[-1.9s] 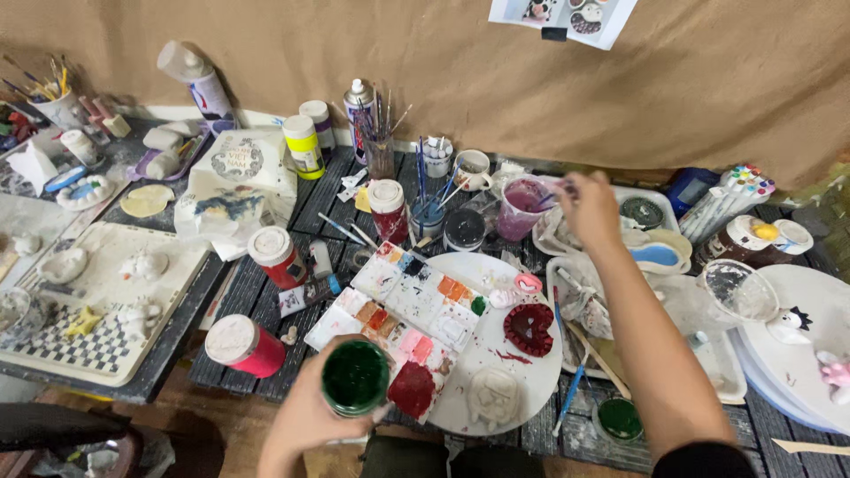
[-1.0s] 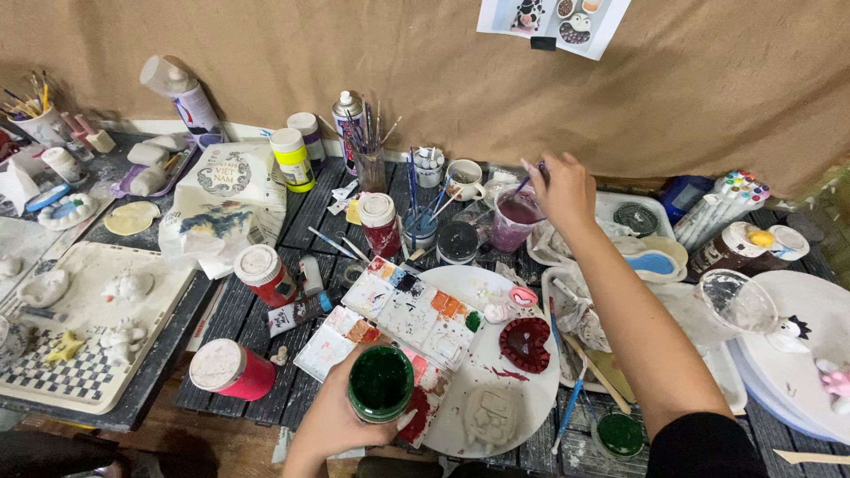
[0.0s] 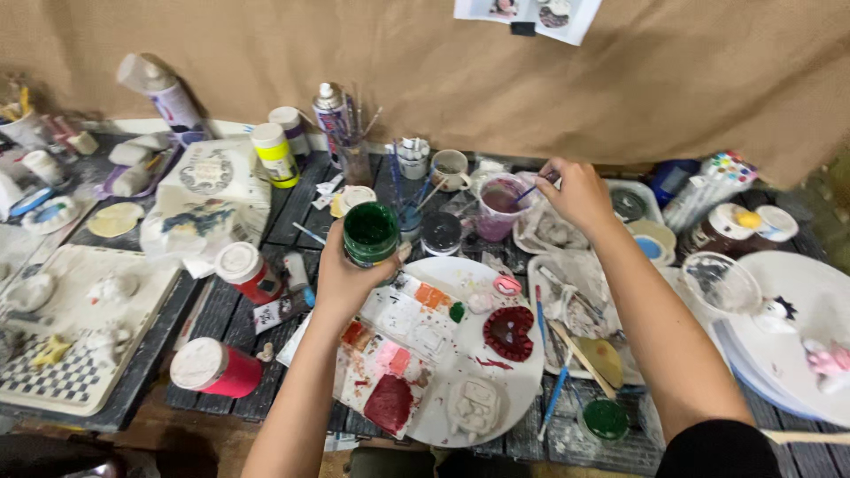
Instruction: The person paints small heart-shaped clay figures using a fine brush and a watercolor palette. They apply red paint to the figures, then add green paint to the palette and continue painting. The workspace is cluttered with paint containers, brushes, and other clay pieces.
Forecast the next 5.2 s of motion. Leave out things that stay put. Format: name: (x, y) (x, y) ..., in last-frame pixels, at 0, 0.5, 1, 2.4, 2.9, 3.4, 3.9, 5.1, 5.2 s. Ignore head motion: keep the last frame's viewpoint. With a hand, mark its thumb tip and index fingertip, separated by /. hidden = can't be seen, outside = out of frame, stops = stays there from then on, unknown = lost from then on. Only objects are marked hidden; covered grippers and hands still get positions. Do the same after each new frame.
green paint jar: (371, 235) (475, 309) (529, 364) (512, 314) (450, 217) (364, 176) (318, 175) (333, 223) (333, 223)
white jar lid with green inside: (604, 420) (604, 420) (613, 430) (543, 315) (472, 215) (379, 169) hidden (329, 205) (329, 205)
left hand: (395, 260)/(371, 223) (498, 346)/(481, 287) (554, 409)/(530, 335) (529, 362)/(519, 279) (450, 260)/(439, 174) (373, 221)/(353, 147) (330, 199)/(297, 146) (408, 265)/(407, 260) (440, 276)/(444, 272)
right hand: (534, 183)/(545, 176) (620, 435)/(651, 375) (589, 437)/(650, 405) (539, 325)/(550, 267) (452, 178)/(464, 183) (360, 126)/(381, 165) (304, 130)/(327, 131) (528, 216)/(531, 194) (573, 247)/(573, 234)

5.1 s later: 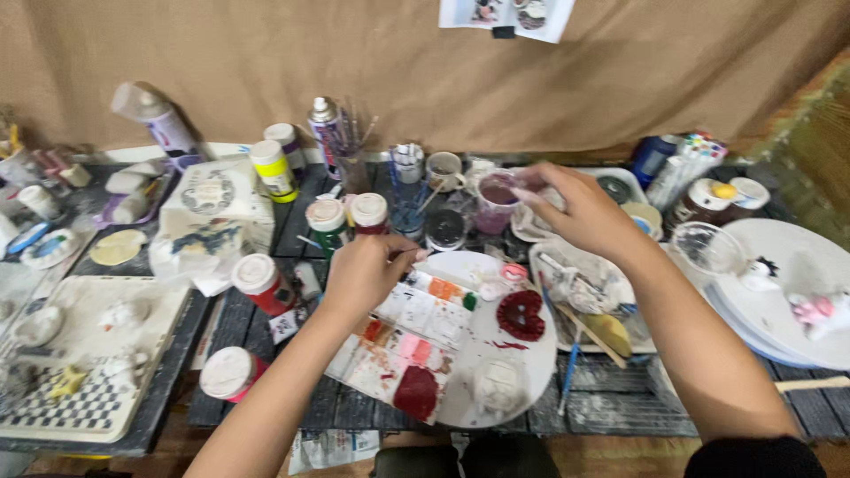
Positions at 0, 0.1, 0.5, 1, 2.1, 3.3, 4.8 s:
crumpled pink-stained tissue: (614, 273) (614, 273) (618, 263) (633, 244) (638, 272) stops
left hand: (416, 258)/(415, 254) (448, 266)/(451, 263) (560, 298)/(556, 294) (553, 281)/(570, 279) (599, 323)/(602, 300) (368, 358)/(367, 343) (427, 300)/(426, 278)
right hand: (526, 201)/(526, 181) (567, 228)/(566, 217) (622, 286)/(618, 287) (637, 276)/(642, 273) (647, 293)/(647, 288) (589, 379)/(613, 367) (558, 234)/(575, 201)

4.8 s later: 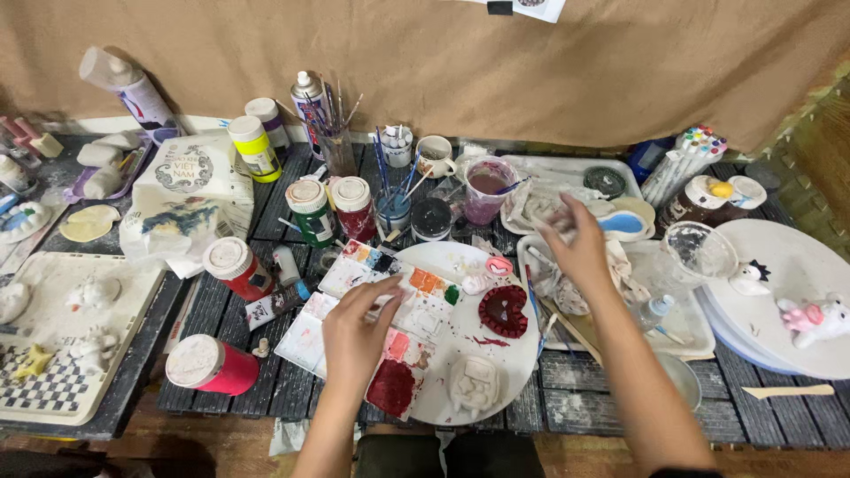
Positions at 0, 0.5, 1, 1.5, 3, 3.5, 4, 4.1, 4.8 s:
dark blue fine paintbrush: (513, 186) (504, 153) (499, 157) (491, 145) (724, 221) (672, 298) (607, 293) (592, 293) (603, 316)
small crumpled white tissue: (571, 293) (571, 293) (571, 293) (571, 293) (571, 293) (571, 281) (542, 248) (545, 247) (570, 254)
left hand: (399, 298)/(399, 274) (438, 209)/(441, 190) (475, 202)/(464, 146) (488, 207)/(467, 140) (547, 257)/(542, 250) (567, 265)/(549, 253) (525, 246)/(547, 248) (540, 254)/(545, 245) (563, 260)/(564, 250)
right hand: (543, 230)/(562, 196) (517, 138)/(519, 131) (494, 145)/(502, 142) (492, 126)/(503, 133) (739, 214)/(734, 217) (715, 316)/(706, 307) (633, 340)/(635, 323) (609, 344)/(611, 328) (606, 356)/(604, 337)

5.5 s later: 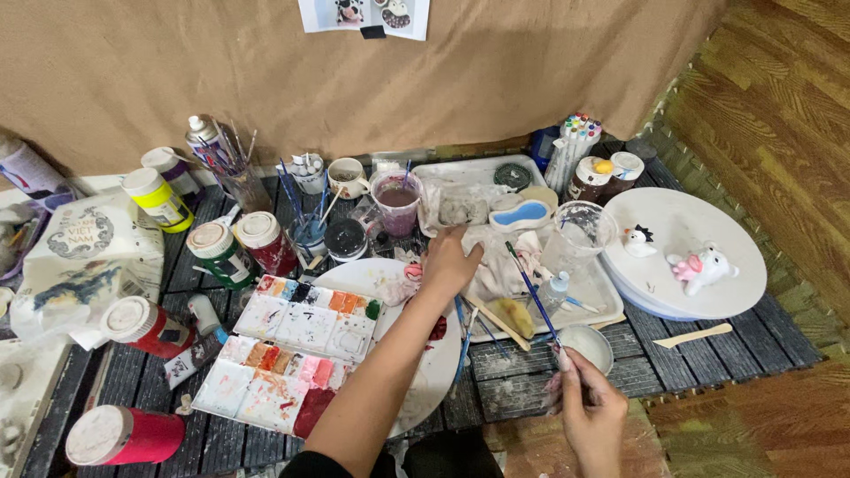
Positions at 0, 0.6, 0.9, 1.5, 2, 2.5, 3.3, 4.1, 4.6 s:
dark blue fine paintbrush: (535, 297) (518, 312) (552, 308) (575, 316) (569, 318) (506, 314) (505, 318) (507, 336) (514, 333)
crumpled pink-stained tissue: (526, 259) (526, 259) (526, 259) (526, 259) (527, 242) (505, 261) (498, 270) (500, 272) (459, 249)
left hand: (479, 247)/(465, 227) (507, 301)/(511, 291) (498, 296)/(493, 281) (475, 270)/(481, 263) (514, 255)/(508, 247) (468, 282)/(480, 288) (476, 298)/(481, 284) (485, 285)/(487, 287) (450, 263)/(453, 262)
right hand: (565, 369)/(565, 349) (543, 376)/(543, 356) (552, 373)/(543, 356) (576, 371)/(560, 358) (574, 371)/(556, 361) (521, 358)/(504, 362) (526, 365)/(504, 369) (520, 393)/(510, 377) (537, 392)/(526, 377)

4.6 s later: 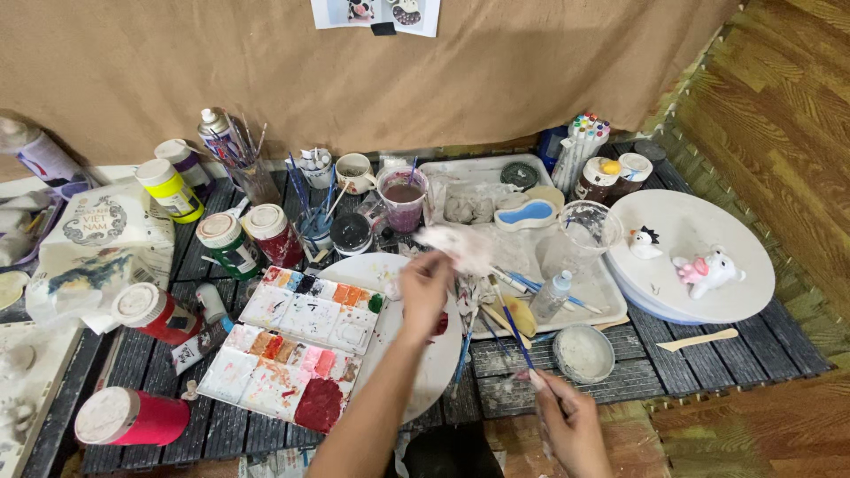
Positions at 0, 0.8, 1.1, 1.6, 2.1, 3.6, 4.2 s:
dark blue fine paintbrush: (515, 332) (505, 327) (505, 336) (517, 329) (530, 319) (536, 301) (474, 310)
crumpled pink-stained tissue: (461, 247) (494, 288) (496, 286) (502, 278) (464, 263) (504, 272) (504, 272)
left hand: (452, 261)/(455, 260) (469, 295)/(477, 291) (475, 284)/(480, 282) (481, 275)/(486, 273) (447, 266)/(452, 265) (324, 301)/(327, 289) (246, 422)/(250, 415)
right hand: (536, 391)/(526, 376) (534, 382)/(533, 359) (530, 384)/(528, 359) (541, 374)/(539, 351) (562, 378)/(564, 356) (575, 355)/(570, 339) (507, 333)/(503, 323)

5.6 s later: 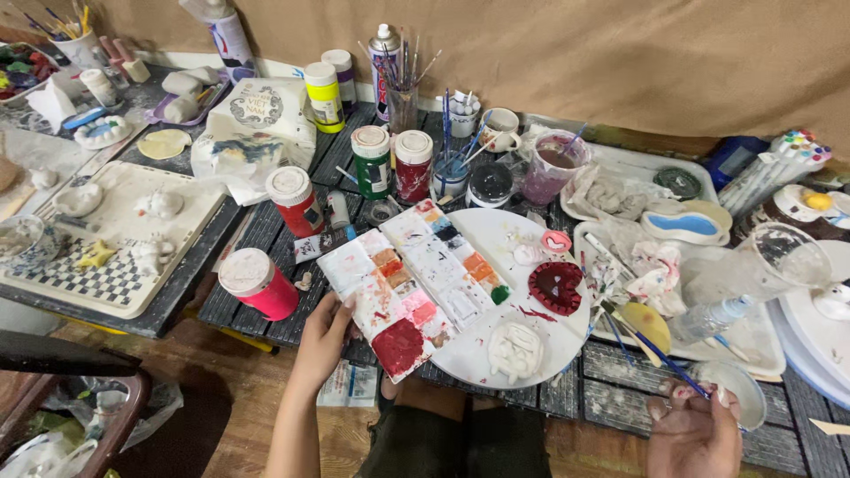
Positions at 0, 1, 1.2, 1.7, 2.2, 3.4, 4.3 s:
dark blue fine paintbrush: (660, 356) (638, 340) (643, 344) (605, 334) (535, 249) (516, 226) (560, 316)
white folding paint palette: (413, 287) (436, 287) (435, 286) (433, 293) (438, 290) (439, 291) (436, 282)
left hand: (353, 302)/(360, 304) (360, 300)/(366, 290) (388, 303)/(392, 293) (356, 311)/(347, 291) (369, 312)/(360, 291) (372, 310)/(365, 287) (369, 298)/(362, 275)
right hand: (720, 398)/(708, 400) (702, 376)/(677, 375) (672, 363)/(661, 366) (634, 345)/(638, 347) (544, 250)/(546, 250) (530, 226)/(535, 224) (574, 313)/(572, 319)

